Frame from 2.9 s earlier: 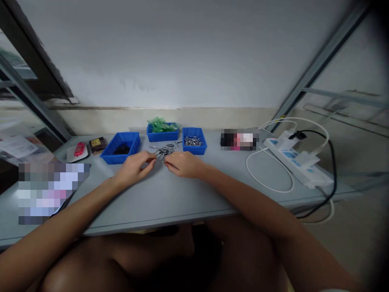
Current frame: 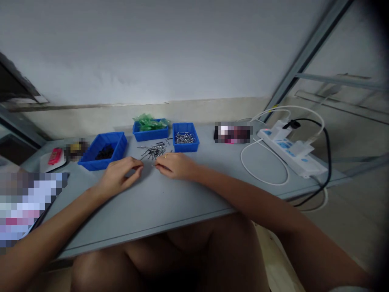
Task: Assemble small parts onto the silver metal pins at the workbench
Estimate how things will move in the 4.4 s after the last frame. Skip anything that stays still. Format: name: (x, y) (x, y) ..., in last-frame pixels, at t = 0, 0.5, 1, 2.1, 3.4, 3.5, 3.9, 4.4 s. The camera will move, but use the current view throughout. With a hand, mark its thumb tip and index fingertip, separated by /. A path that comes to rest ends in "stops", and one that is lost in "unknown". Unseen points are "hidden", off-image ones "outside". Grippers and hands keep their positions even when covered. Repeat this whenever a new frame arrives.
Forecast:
silver metal pin: hidden (151, 157) (152, 160) (155, 160) (157, 169) (159, 174) (160, 171) (158, 166)
left hand: (142, 170)/(144, 169) (147, 158)/(148, 156) (151, 163)/(153, 161) (151, 164)/(154, 160) (156, 172)/(159, 170) (158, 176)/(160, 175) (154, 175)/(157, 175) (150, 167)/(151, 169)
right hand: (158, 168)/(159, 169) (154, 162)/(155, 164) (153, 164)/(156, 167) (160, 161)/(159, 163) (161, 169)/(162, 173) (165, 173)/(165, 178) (167, 173)/(170, 178) (160, 169)/(162, 172)

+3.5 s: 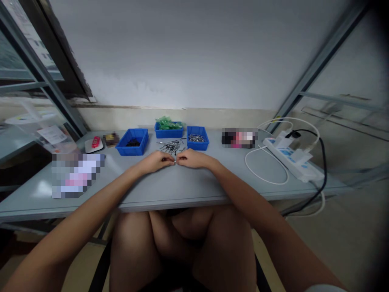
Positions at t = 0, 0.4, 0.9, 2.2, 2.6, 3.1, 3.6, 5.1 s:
silver metal pin: (175, 162) (176, 160) (174, 156) (173, 149) (173, 150) (174, 147) (191, 139) hidden
left hand: (174, 163)/(175, 164) (171, 162)/(173, 163) (169, 155)/(169, 158) (169, 154)/(171, 155) (169, 154)/(171, 154) (167, 149)/(169, 149) (166, 153)/(169, 152) (169, 157)/(170, 156)
right hand: (179, 161)/(179, 166) (182, 162)/(184, 166) (176, 158)/(177, 161) (175, 150)/(175, 149) (177, 151)/(176, 153) (177, 153)/(174, 149) (190, 141)/(188, 137) (178, 150)/(175, 151)

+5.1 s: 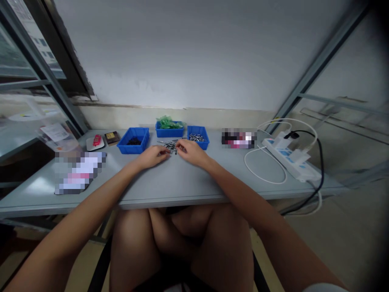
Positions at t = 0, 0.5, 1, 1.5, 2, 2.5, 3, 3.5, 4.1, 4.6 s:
silver metal pin: (176, 148) (172, 155) (176, 148) (174, 151) (174, 150) (174, 150) (178, 145) (178, 147) stops
left hand: (169, 156)/(171, 155) (172, 157)/(172, 159) (169, 150)/(170, 150) (172, 151)/(173, 149) (171, 150)/(170, 149) (172, 152)/(172, 152) (169, 149)/(170, 150) stops

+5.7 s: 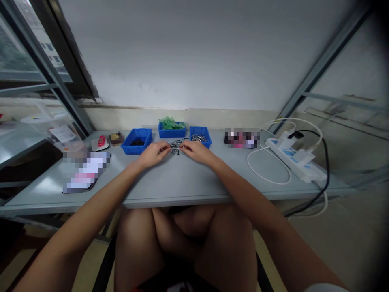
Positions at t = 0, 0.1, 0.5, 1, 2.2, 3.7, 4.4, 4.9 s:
silver metal pin: (179, 147) (180, 146) (202, 133) hidden hidden hidden hidden hidden
silver metal pin: hidden hidden (186, 151) (183, 151) (175, 152) (178, 151) (176, 151) (178, 148)
right hand: (181, 150)/(178, 150) (183, 147)/(181, 148) (202, 134)/(200, 134) (187, 152)/(182, 151) (177, 155)/(174, 152) (182, 153)/(179, 154) (177, 152)/(175, 152) (180, 149)/(178, 150)

